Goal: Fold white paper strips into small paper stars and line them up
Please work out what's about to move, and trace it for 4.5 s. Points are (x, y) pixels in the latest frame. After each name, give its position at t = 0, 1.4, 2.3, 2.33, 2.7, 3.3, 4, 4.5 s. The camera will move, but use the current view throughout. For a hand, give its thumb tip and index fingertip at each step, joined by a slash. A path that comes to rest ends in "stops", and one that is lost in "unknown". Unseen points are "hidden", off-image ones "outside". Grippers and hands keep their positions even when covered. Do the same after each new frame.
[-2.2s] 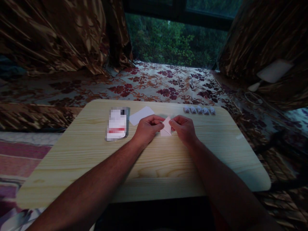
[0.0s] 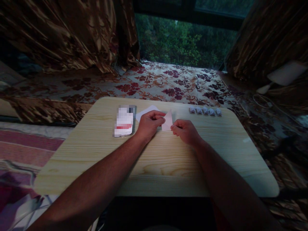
folded white paper: (167, 123) (171, 123) (170, 125) (170, 125) (171, 126) (172, 128) stops
left hand: (166, 119)/(165, 116) (169, 121)/(168, 116) (171, 124)/(170, 121) (171, 124)/(170, 121) (172, 125)/(171, 121) (173, 126)/(173, 122) stops
right hand: (171, 127)/(174, 132) (174, 125)/(177, 130) (175, 124)/(176, 128) (175, 124)/(176, 128) (176, 123)/(176, 126) (177, 123)/(178, 124) (179, 121)/(178, 122) (179, 121)/(179, 122)

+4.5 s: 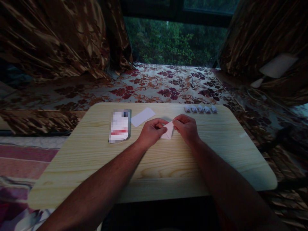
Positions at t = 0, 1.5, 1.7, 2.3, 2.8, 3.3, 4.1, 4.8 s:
folded white paper: (168, 130) (167, 127) (166, 126) (166, 125) (164, 124) (164, 123) (166, 128) (164, 129)
left hand: (169, 129)/(169, 125) (166, 126)/(165, 121) (164, 125)/(164, 121) (164, 124)/(161, 123) (162, 123)/(160, 122) (162, 122)/(160, 121) (163, 126)/(164, 122) (161, 125)/(162, 122)
right hand: (174, 122)/(173, 123) (170, 125)/(171, 126) (170, 126)/(170, 127) (170, 127)/(170, 128) (169, 128)/(169, 128) (168, 126)/(168, 125) (168, 124)/(171, 126) (169, 126)/(166, 124)

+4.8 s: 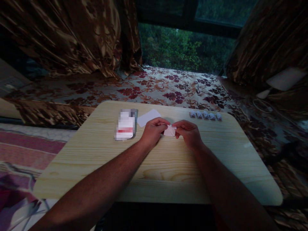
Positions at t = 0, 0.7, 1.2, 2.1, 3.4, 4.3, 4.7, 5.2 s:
right hand: (175, 128)/(173, 126) (175, 130)/(173, 129) (174, 127)/(174, 130) (173, 127)/(174, 130) (175, 127)/(174, 130) (175, 128)/(176, 131) (175, 128)/(176, 131) (177, 127)/(178, 131)

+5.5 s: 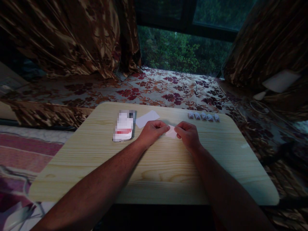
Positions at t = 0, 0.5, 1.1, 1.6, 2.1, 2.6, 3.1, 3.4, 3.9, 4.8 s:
folded white paper: (171, 132) (172, 132) (172, 132) (173, 130) (172, 128) (167, 128) (166, 128) (167, 130) (169, 133) (169, 135)
left hand: (170, 127)/(168, 131) (171, 128)/(167, 134) (171, 128)/(164, 136) (171, 128)/(165, 134) (172, 129)/(167, 132) (166, 124)/(164, 127) (168, 126)/(165, 127) (168, 128)/(166, 129) (170, 131)/(169, 133) (173, 133)/(168, 134)

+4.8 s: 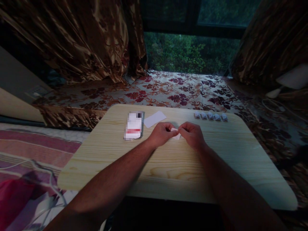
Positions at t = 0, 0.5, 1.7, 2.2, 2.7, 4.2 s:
left hand: (179, 132)/(175, 133) (179, 132)/(174, 134) (176, 126)/(173, 130) stops
right hand: (180, 130)/(179, 132) (179, 131)/(179, 133) (181, 129)/(177, 122) unknown

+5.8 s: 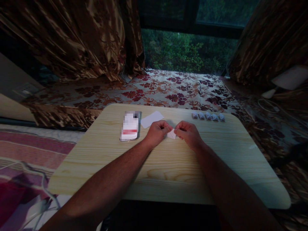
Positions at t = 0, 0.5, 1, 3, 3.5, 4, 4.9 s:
folded white paper: (172, 134) (172, 134) (173, 132) (171, 127) (171, 127) (173, 127) (173, 133)
left hand: (173, 127)/(169, 131) (173, 127)/(169, 131) (173, 126)/(172, 129) (170, 123)/(168, 125) (171, 124)/(168, 125) (171, 124)/(169, 125) (174, 128)/(170, 130)

